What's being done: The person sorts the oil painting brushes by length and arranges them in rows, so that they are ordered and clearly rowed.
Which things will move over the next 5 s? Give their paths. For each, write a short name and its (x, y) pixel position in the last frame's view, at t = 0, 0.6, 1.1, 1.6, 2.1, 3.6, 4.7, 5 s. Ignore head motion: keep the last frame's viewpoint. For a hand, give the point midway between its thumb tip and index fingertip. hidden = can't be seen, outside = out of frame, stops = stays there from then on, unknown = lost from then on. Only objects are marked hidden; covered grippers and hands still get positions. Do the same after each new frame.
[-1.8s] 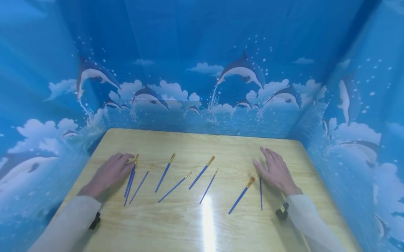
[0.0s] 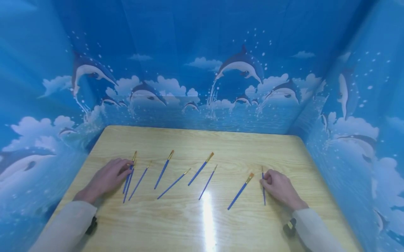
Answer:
thin blue paintbrush: (264, 186) (272, 179) (274, 179) (274, 178) (275, 175) (243, 157) (212, 146) (207, 143)
right hand: (262, 181) (269, 179) (273, 179) (272, 178) (273, 175) (241, 155) (210, 144) (205, 142)

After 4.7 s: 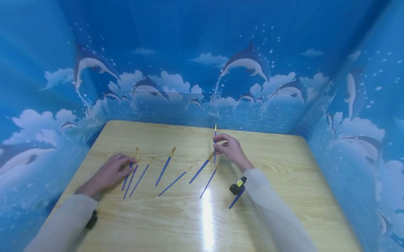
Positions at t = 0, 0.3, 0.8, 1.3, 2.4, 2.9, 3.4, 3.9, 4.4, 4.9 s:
thin blue paintbrush: (215, 144) (210, 142) (205, 141) (201, 143) stops
right hand: (213, 142) (208, 140) (202, 140) (198, 141) (196, 145) (197, 147) (199, 144) (207, 143) (221, 150) (234, 165)

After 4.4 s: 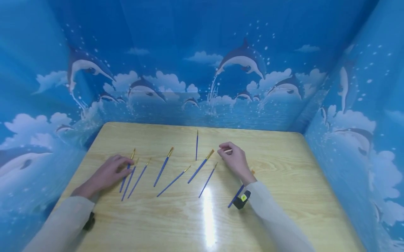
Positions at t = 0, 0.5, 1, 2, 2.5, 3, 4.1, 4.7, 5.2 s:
wide flat blue paintbrush: (241, 189) (241, 189) (241, 189) (244, 187) (246, 185) (245, 179) (223, 176) stops
right hand: (219, 149) (232, 164) (240, 179) (242, 182) (243, 185) (243, 179) (222, 174) stops

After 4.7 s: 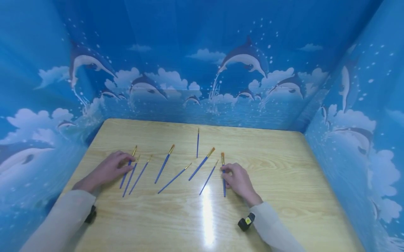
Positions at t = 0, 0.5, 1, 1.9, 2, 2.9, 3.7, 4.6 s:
thin blue paintbrush: (209, 178) (209, 178) (209, 178) (208, 178) (208, 177) (208, 193) (206, 199) (205, 201)
right hand: (221, 173) (221, 172) (222, 166) (206, 177) (205, 178) (205, 195) (207, 199) (205, 202)

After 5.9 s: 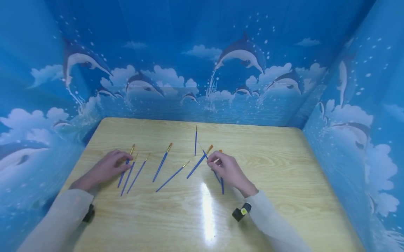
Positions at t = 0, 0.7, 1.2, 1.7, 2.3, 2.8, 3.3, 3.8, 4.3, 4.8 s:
thin blue paintbrush: (211, 165) (209, 141) (207, 135) (204, 137) (201, 140) stops
right hand: (207, 164) (206, 141) (204, 136) (201, 138) (198, 141) (197, 143) (198, 143) (196, 145) (197, 156) (199, 161)

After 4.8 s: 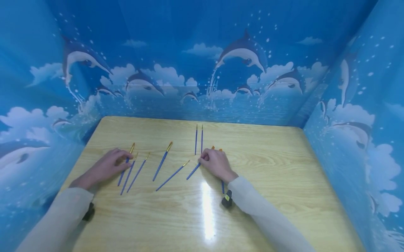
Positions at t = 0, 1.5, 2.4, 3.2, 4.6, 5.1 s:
blue paintbrush with broad orange bristles: (201, 162) (206, 171) (206, 169) (207, 174) (199, 181) (200, 181)
right hand: (199, 160) (202, 165) (203, 166) (204, 172) (196, 180) (199, 174)

